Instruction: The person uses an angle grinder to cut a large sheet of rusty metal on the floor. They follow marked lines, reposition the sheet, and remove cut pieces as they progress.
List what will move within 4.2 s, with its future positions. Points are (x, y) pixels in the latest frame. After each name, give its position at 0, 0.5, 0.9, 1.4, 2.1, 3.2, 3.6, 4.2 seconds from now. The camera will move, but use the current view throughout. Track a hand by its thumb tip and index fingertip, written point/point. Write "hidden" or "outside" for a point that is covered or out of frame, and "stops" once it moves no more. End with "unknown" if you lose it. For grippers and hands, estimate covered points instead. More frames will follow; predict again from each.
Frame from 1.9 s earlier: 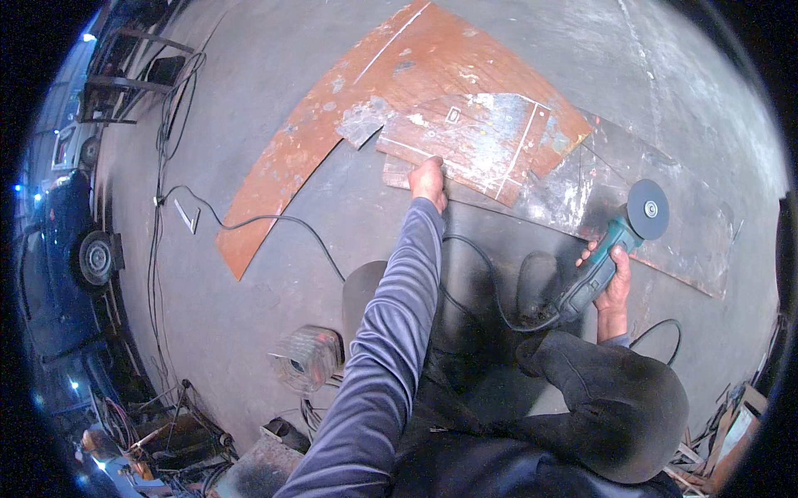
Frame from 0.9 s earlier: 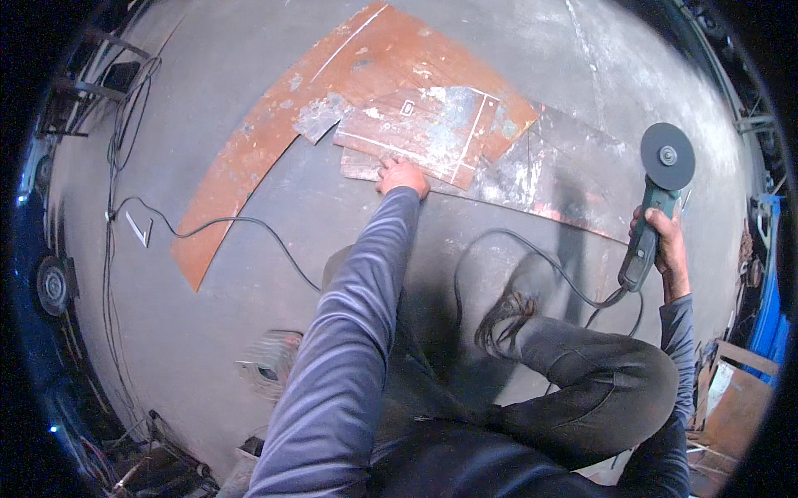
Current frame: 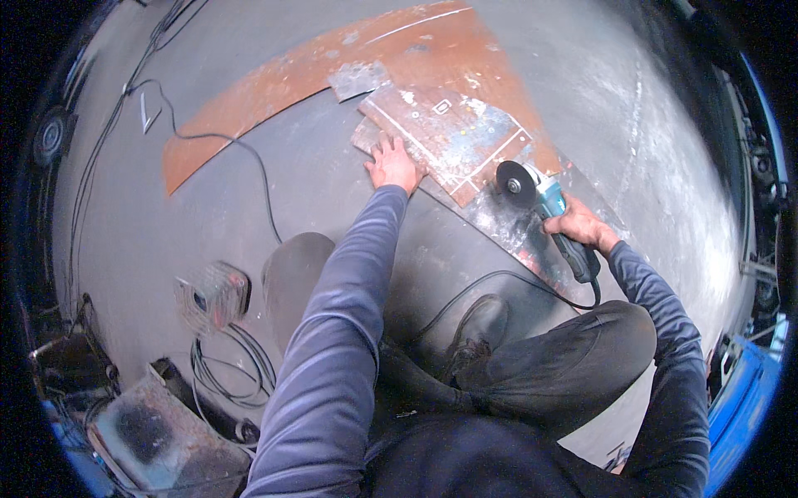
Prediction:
teal angle grinder: (551, 205) (538, 200) (534, 204) (528, 201) (526, 199) (524, 197) stops
right hand: (546, 226)/(551, 200) (539, 219)/(542, 187) (536, 222)/(540, 189) (531, 220)/(535, 191) (527, 220)/(535, 192) (526, 219)/(534, 192) stops

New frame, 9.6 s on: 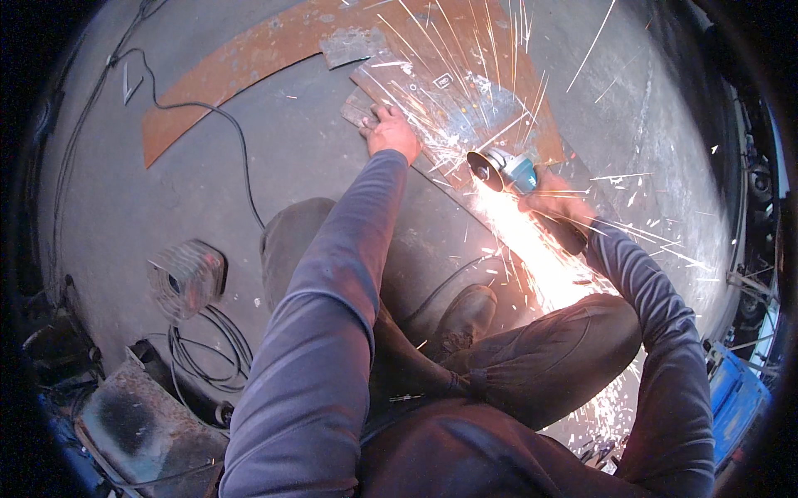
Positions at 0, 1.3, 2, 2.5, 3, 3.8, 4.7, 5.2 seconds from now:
teal angle grinder: (524, 181) (510, 176) stops
right hand: (524, 210)/(526, 180) (510, 201)/(521, 176) (502, 199)/(515, 172) (509, 200)/(521, 175) (509, 202)/(522, 177) (511, 201)/(522, 174) (506, 200)/(512, 171) (506, 201)/(521, 174)

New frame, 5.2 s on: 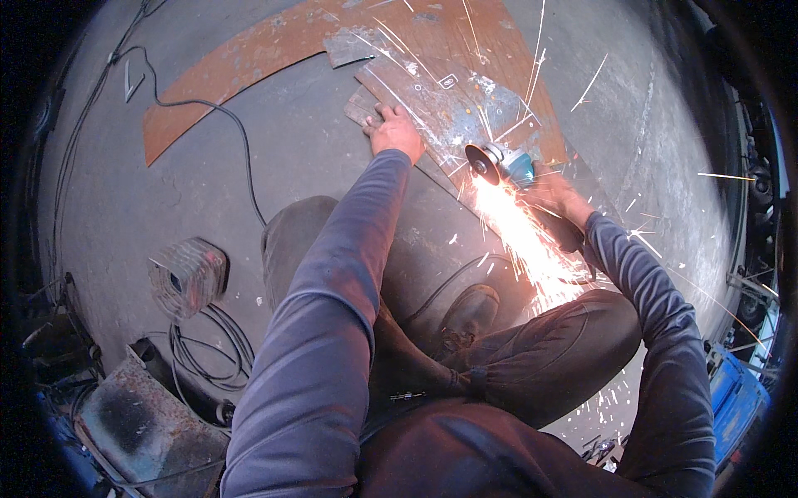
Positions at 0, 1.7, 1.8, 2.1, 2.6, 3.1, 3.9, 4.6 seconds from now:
teal angle grinder: (521, 177) (616, 311) (613, 315) (595, 325) (598, 330) (602, 338) (601, 314) (589, 301)
small rusty metal sheet with white marked lines: (449, 111) (455, 119) (454, 119) (456, 117) (443, 109) (456, 112) (460, 166) (460, 160)
left hand: (414, 136)/(393, 110) (414, 125)/(394, 109) (417, 118)/(395, 106) (392, 86)/(386, 91) (357, 71)/(354, 76) (364, 62)/(357, 68) (422, 196)/(423, 169) (429, 201)/(435, 182)
right hand: (518, 202)/(534, 175) (617, 301)/(605, 303) (612, 307)/(600, 309) (598, 322)/(583, 322) (602, 328)/(586, 328) (602, 334)/(587, 331) (605, 311)/(588, 304) (590, 297)/(575, 289)

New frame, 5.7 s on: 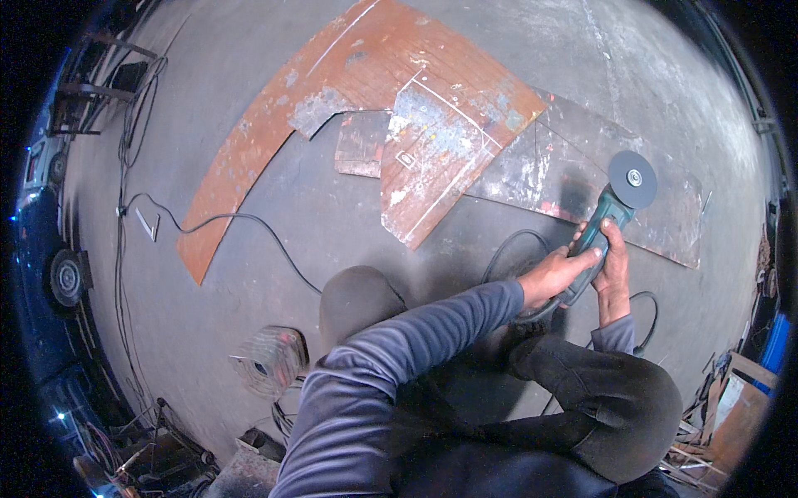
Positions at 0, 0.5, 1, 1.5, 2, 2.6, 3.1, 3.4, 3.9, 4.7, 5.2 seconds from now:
teal angle grinder: (607, 222) (613, 221) (617, 218) (643, 230) (618, 209) (570, 176) (551, 187) (554, 190) (573, 210) (540, 207) (548, 192)
black power cord: (495, 254) (495, 254) (495, 254) (479, 220) (450, 274) (474, 259) (474, 259) (474, 259) (474, 259) (474, 259) (457, 319)
left hand: (596, 251)/(585, 259) (604, 265)/(584, 259) (605, 264)/(584, 259) (487, 267)/(490, 255) (440, 345)/(433, 345) (448, 210)/(442, 196) (440, 205)/(429, 187) (435, 200)/(434, 186) (429, 201)/(429, 189) (461, 216)/(463, 202) (459, 276)/(446, 274)
right hand: (606, 221)/(590, 221) (620, 222)/(596, 219) (621, 225)/(597, 216) (654, 221)/(633, 213) (625, 200)/(603, 198) (567, 186)/(566, 169) (548, 203)/(547, 182) (547, 206)/(545, 185) (567, 226)/(566, 202) (534, 221)/(542, 201) (536, 205)/(541, 188)

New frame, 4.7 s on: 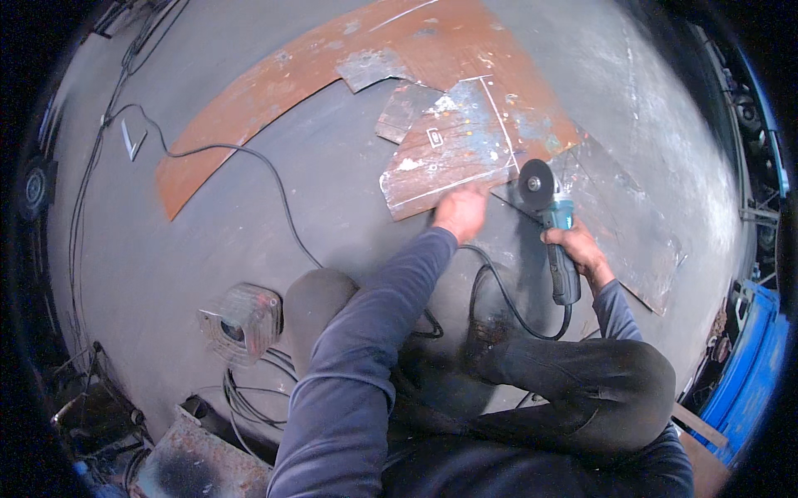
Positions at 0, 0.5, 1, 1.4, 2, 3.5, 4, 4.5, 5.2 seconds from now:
teal angle grinder: (556, 225) (565, 215) (555, 225) (554, 224) (554, 219) (556, 209) (552, 205) (550, 206) (536, 203)
black power cord: (476, 249) (457, 308) (474, 298) stops
left hand: (479, 213)/(483, 200) (463, 268)/(447, 263) (462, 198)/(446, 196) (459, 197)/(448, 199) (462, 197)/(447, 201) (463, 197)/(451, 198) (461, 198)/(449, 199) stops
right hand: (550, 236)/(556, 221) (554, 223)/(558, 209) (548, 237)/(560, 220) (548, 236)/(561, 215) (547, 232)/(560, 211) (546, 224)/(557, 203) (542, 222)/(557, 199) (541, 221)/(553, 198) (535, 220)/(548, 196)

